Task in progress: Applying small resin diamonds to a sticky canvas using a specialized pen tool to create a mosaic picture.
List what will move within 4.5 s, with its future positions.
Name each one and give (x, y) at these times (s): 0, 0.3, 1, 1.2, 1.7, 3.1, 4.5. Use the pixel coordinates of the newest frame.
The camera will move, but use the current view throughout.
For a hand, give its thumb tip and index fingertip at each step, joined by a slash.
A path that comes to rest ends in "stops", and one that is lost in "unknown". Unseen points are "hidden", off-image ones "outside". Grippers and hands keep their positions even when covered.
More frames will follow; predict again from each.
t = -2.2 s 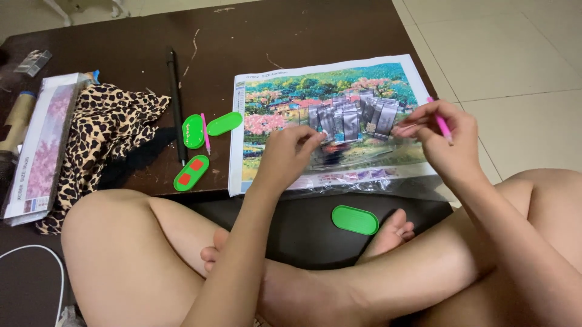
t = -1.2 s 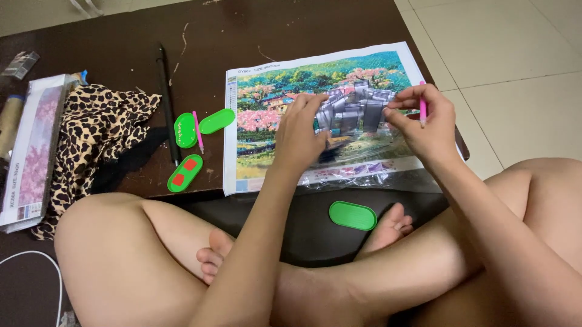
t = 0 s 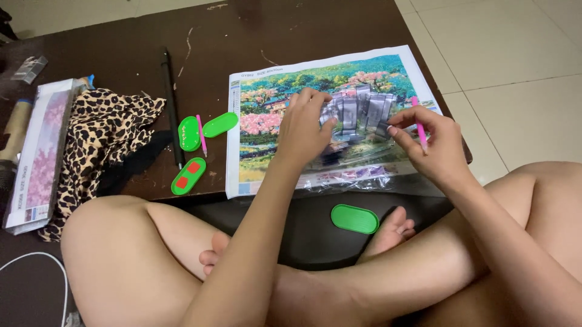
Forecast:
pink diamond painting pen: (419, 126) (419, 126) (427, 125) (422, 131) hidden (340, 138) (347, 140)
clear plastic container of diamond packets: (358, 127) (358, 126) (341, 129) (341, 130) (271, 83) (196, 68) (196, 68)
small packet of green diamonds: hidden (329, 104) (292, 106) (241, 123) (182, 137) (307, 141) (312, 142)
green oval tray with pale beads: (188, 134) (188, 134) (188, 134) (188, 134) hidden (187, 132) (166, 128)
left hand: (333, 122)/(330, 103) (340, 110)/(330, 98) (280, 99)/(277, 101) (223, 121)/(221, 117) (166, 134)/(163, 135) (200, 155)/(191, 113) (184, 144)/(164, 110)
right hand: (390, 132)/(392, 123) (391, 132)/(391, 124) (402, 128)/(416, 110) (397, 134)/(408, 134) (315, 91)/(324, 90) (310, 144)/(316, 141) (315, 144)/(322, 142)

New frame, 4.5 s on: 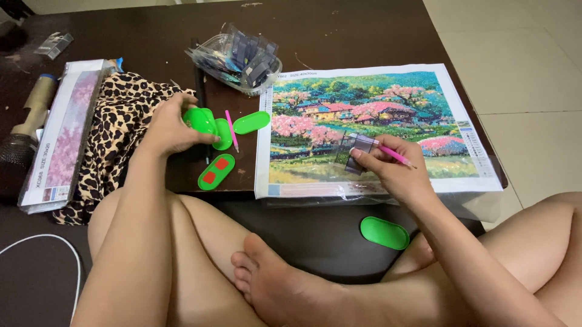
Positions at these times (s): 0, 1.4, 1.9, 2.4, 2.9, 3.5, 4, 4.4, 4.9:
pink diamond painting pen: (393, 153) (413, 195) (423, 206) (433, 217) (473, 214) (460, 220) (457, 223) stops
small packet of green diamonds: (355, 152) (365, 196) (391, 210) (392, 211) (414, 212) (406, 219) stops
green oval tray with pale beads: (200, 123) (225, 140) stops
left hand: (214, 141)/(195, 103) (359, 195)/(349, 174) (376, 202)/(373, 195) (384, 198)/(383, 192) (381, 238)/(378, 229) (377, 225)/(375, 214) (377, 227)/(382, 221) stops
right hand: (358, 154)/(365, 153) (372, 200)/(378, 194) (420, 191)/(384, 208) (409, 220)/(390, 211) (427, 227)/(457, 219) (411, 231)/(440, 222) (415, 230)/(439, 227) stops

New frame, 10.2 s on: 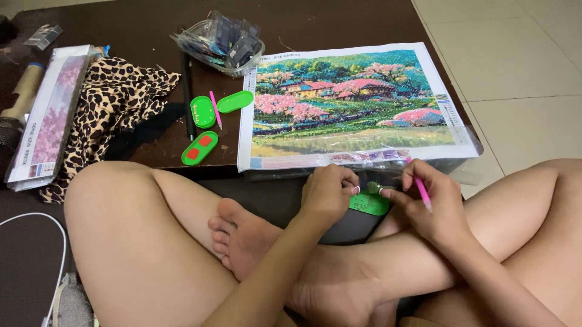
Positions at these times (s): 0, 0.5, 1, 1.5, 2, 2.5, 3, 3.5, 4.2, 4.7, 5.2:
pink diamond painting pen: (419, 183) (444, 178) (445, 158) (365, 128) (378, 132) (387, 131) (384, 136) (376, 136) (382, 135) stops
clear plastic container of diamond packets: (220, 45) (220, 45) (220, 45) (220, 45) (220, 45) (239, 56) (230, 57) (224, 62) (207, 77) stops
small packet of green diamonds: (374, 183) (390, 172) (390, 141) (314, 100) (221, 47) hidden hidden hidden hidden hidden hidden
left hand: (355, 193)/(358, 190) (341, 181)/(346, 176) (353, 136)/(354, 90) (293, 99)/(299, 94) (210, 63)/(211, 63) (212, 63)/(218, 40) (233, 98)/(228, 89) (255, 97)/(243, 96) (225, 86)/(214, 80) (210, 75)/(209, 76) (208, 73)/(210, 52)
right hand: (386, 195)/(403, 191) (401, 185)/(430, 187) (407, 147)/(405, 144) (357, 115)/(355, 119) (373, 121)/(371, 129) (382, 123)/(377, 126) (379, 127)/(374, 129) (373, 129)/(367, 131) (377, 127)/(370, 128) (383, 126)/(377, 128) (381, 128)/(376, 129)

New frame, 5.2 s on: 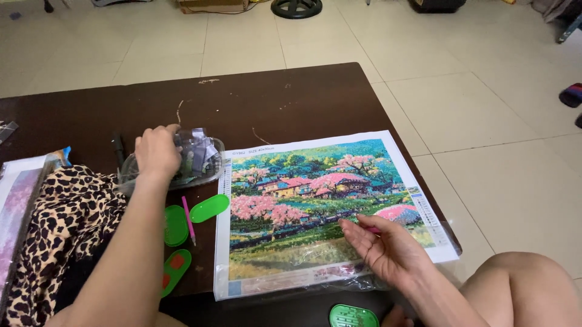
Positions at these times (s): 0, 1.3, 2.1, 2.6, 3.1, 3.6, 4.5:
pink diamond painting pen: (372, 229) (406, 278) (429, 316) (438, 308) (402, 261) (393, 260) (383, 219)
clear plastic container of diamond packets: (177, 162) (164, 191) stops
green oval tray: (354, 318) (354, 318) (358, 299) (352, 306) (314, 232) (337, 234) (338, 237)
left hand: (174, 150)/(175, 129) (246, 234)/(246, 228) (342, 315)/(342, 290) (337, 322)/(334, 288) (314, 251)/(303, 216) (337, 249)/(328, 218) (338, 251)/(331, 221)
right hand: (366, 220)/(361, 220) (378, 270)/(377, 269) (392, 324)/(405, 317) (394, 307)/(407, 303) (372, 272)/(381, 255) (369, 270)/(375, 256) (372, 216)/(367, 220)

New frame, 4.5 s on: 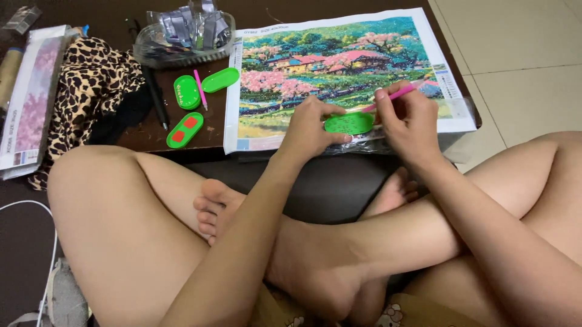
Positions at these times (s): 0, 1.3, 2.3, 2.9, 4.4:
pink diamond painting pen: (393, 96) (411, 96) (403, 88) (383, 103) (350, 39)
right hand: (381, 93)/(377, 100) (405, 93)/(393, 86) (393, 88)/(380, 96) (371, 103)/(370, 107) (340, 36)/(338, 44)

